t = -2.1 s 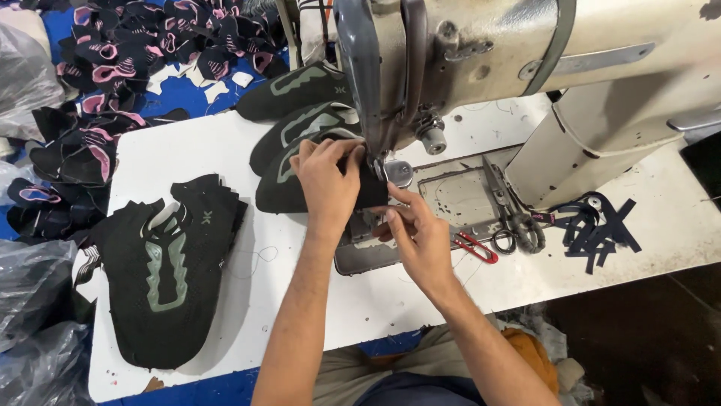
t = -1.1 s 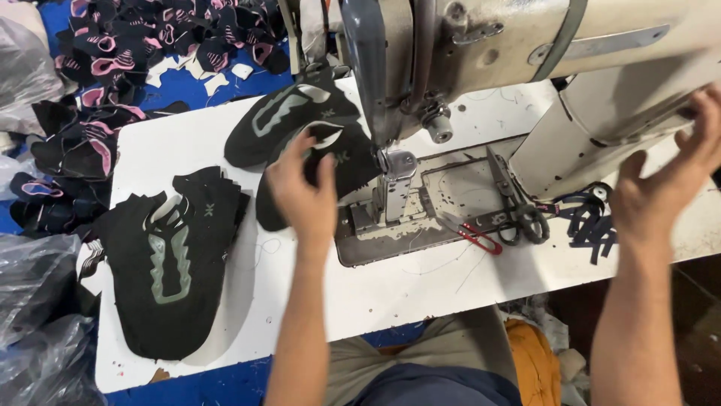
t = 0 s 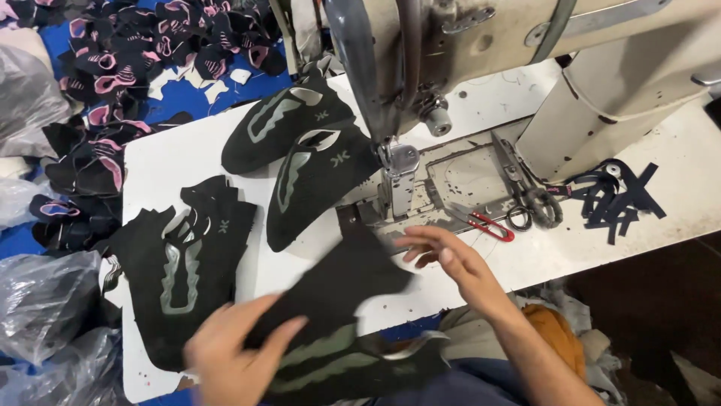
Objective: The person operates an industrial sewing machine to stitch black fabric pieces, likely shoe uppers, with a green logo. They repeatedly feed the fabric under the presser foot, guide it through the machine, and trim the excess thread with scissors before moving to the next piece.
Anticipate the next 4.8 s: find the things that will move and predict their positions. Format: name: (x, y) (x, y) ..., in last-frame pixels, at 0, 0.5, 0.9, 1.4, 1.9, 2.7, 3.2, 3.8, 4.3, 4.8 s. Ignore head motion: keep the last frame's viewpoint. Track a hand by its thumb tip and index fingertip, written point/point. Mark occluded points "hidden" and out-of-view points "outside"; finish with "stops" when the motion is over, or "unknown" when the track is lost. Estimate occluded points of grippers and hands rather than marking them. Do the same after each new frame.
black shoe upper with green logo: (332, 319) (347, 267) (325, 228) (319, 225) (316, 216) (295, 190) (304, 201) (322, 223) (325, 220) (332, 220)
left hand: (289, 323)/(267, 299) (374, 219)/(364, 209) (359, 179)/(352, 174) (353, 173)/(346, 171) (343, 157)/(337, 157) (355, 123)/(350, 118) (343, 143)/(333, 125) (385, 230)/(378, 226) (364, 187)/(358, 182) (374, 191)/(365, 180)
right hand: (430, 247)/(410, 235) (414, 223)/(400, 232) (400, 191)/(386, 207) (399, 210)/(395, 200) (405, 189)/(403, 185) (408, 191)/(404, 172) (619, 118)/(665, 92) (414, 244)/(410, 239) (399, 194)/(391, 216) (419, 201)/(413, 187)

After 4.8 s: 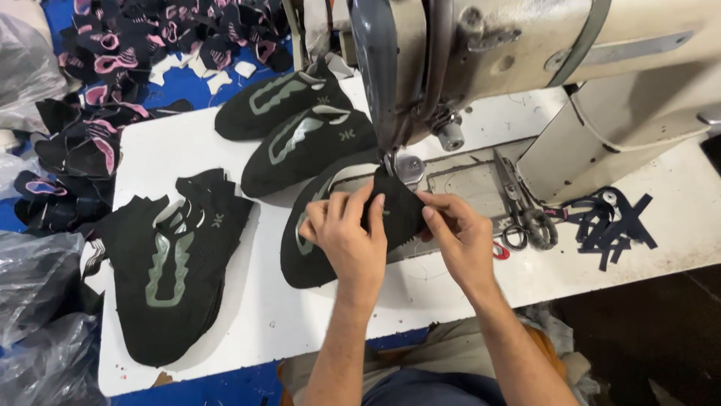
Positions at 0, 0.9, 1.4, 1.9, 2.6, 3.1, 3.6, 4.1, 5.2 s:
black shoe upper with green logo: (336, 220) (318, 187) (317, 184) (310, 175) (313, 168) stops
black shoe upper with green logo: (169, 271) (169, 271) (169, 271) (169, 271) (169, 271) (154, 281) (360, 290) (331, 232) (322, 221)
left hand: (382, 194)/(374, 183) (361, 146)/(361, 143) (352, 144)/(351, 140) (348, 161)/(331, 140) (180, 238)/(119, 251) (130, 325)/(96, 340) (348, 275)/(332, 261) (366, 203)/(361, 192) (352, 170)/(348, 165)
right hand: (426, 208)/(420, 193) (402, 210)/(401, 177) (424, 207)/(418, 169) (639, 147)/(684, 121) (456, 294)/(442, 288) (433, 292)/(419, 287) (435, 260)/(430, 244) (410, 215)/(400, 219) (403, 214)/(401, 203)

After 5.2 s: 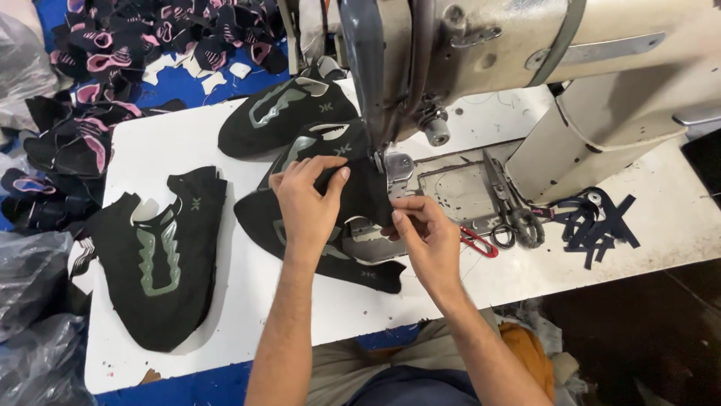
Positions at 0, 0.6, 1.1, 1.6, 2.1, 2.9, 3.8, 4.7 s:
black shoe upper with green logo: (318, 220) (317, 201) (308, 186) (309, 187) (317, 208) (328, 212) (315, 191) (303, 179)
left hand: (348, 170)/(344, 165) (345, 148)/(342, 144) (354, 124)/(351, 120) (347, 126)/(344, 122) (385, 241)/(379, 229) (369, 187)/(365, 182) (356, 151)/(357, 149) (347, 135)/(347, 132)
right hand: (396, 214)/(395, 203) (400, 188)/(399, 183) (391, 201)/(391, 172) (619, 140)/(667, 126) (427, 249)/(426, 230) (402, 200)/(389, 205) (389, 207)/(391, 178) (626, 141)/(665, 129)

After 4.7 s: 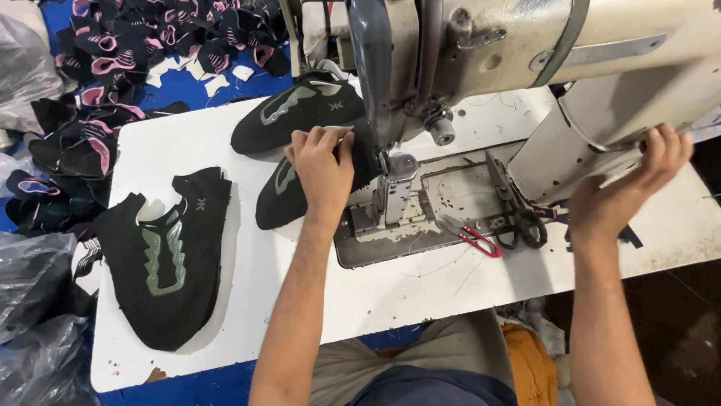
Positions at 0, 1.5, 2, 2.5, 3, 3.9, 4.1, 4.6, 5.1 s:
black shoe upper with green logo: (306, 178) (277, 129) stops
black shoe upper with green logo: (163, 262) (338, 266) (324, 215) (320, 215) (322, 208) (296, 186) (294, 188) (312, 206) (320, 206)
left hand: (348, 135)/(349, 133) (345, 237)/(322, 219) (335, 186)/(323, 178) (334, 174)/(323, 170) (326, 170)/(316, 168) (332, 124)/(322, 120) (329, 129)/(317, 116) (380, 237)/(372, 229) (370, 189)/(362, 185)
right hand: (619, 142)/(657, 129) (399, 218)/(391, 221) (392, 184)/(392, 211) (391, 199)/(386, 195) (401, 191)/(399, 188) (597, 141)/(625, 96) (608, 144)/(648, 129) (418, 248)/(411, 232) (402, 208)/(393, 215)

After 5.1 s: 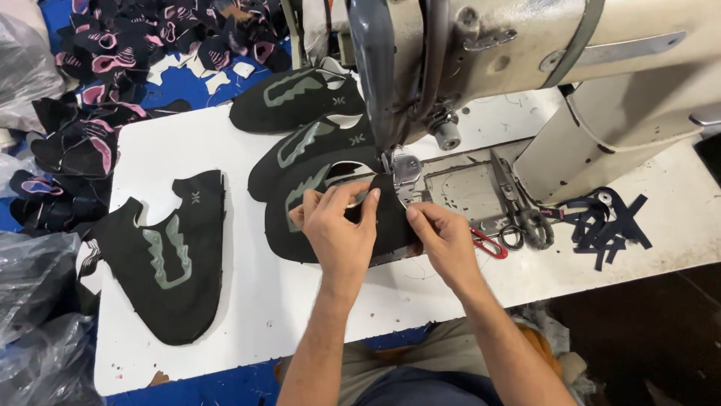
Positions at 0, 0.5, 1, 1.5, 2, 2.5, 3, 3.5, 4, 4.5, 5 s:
black shoe upper with green logo: (327, 209) (335, 217) (344, 184) (319, 173) (306, 169) (304, 150) stops
black shoe upper with green logo: (166, 257) (166, 257) (166, 257) (166, 257) (166, 257) (161, 254) (223, 294) (350, 260) (338, 226) (329, 222) (337, 211)
left hand: (378, 192)/(370, 189) (382, 186)/(375, 178) (366, 151)/(367, 146) (357, 136)/(356, 136) (352, 127)/(348, 125) (172, 256)/(113, 281) (184, 314)/(155, 311) (357, 225)/(340, 210) (345, 184)/(339, 177) (341, 174)/(335, 167) (336, 161)/(331, 156)
right hand: (411, 211)/(401, 218) (422, 198)/(418, 190) (397, 204)/(398, 183) (397, 208)/(396, 174) (643, 144)/(690, 111) (558, 225)/(555, 206) (429, 265)/(415, 255) (411, 202)/(394, 221) (398, 183)/(377, 203) (405, 212)/(403, 204) (411, 189)/(410, 182)

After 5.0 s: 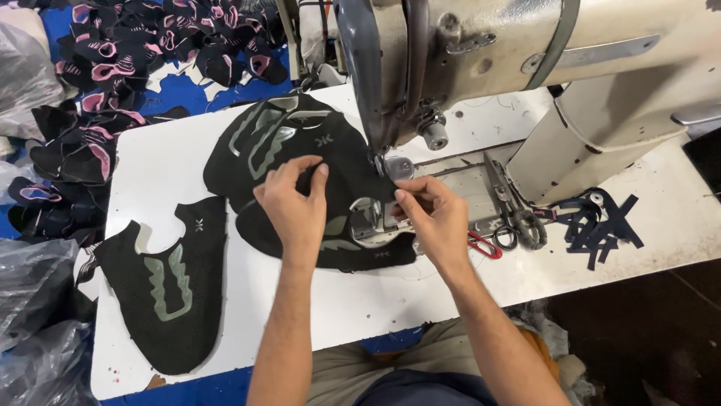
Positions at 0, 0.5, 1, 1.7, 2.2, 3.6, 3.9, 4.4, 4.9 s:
black shoe upper with green logo: (321, 214) (316, 191) (313, 201) (321, 213) (326, 207) (303, 171) (301, 170) (304, 165) (304, 165)
black shoe upper with green logo: (167, 286) (167, 286) (167, 286) (167, 286) (167, 286) (167, 286) (167, 286) (157, 281) (254, 333)
left hand: (325, 166)/(320, 161) (334, 130)/(332, 124) (339, 172)/(323, 150) (375, 217)/(365, 207) (371, 186)/(363, 184) (346, 142)/(341, 138) (342, 138)/(336, 134) (186, 255)/(120, 276) (205, 303)/(185, 305)
right hand: (400, 192)/(398, 186) (404, 206)/(402, 177) (615, 163)/(653, 129) (400, 232)/(393, 233) (399, 204)/(393, 210) (506, 171)/(506, 136) (619, 154)/(666, 114) (527, 246)/(521, 225) (403, 276)/(392, 265)

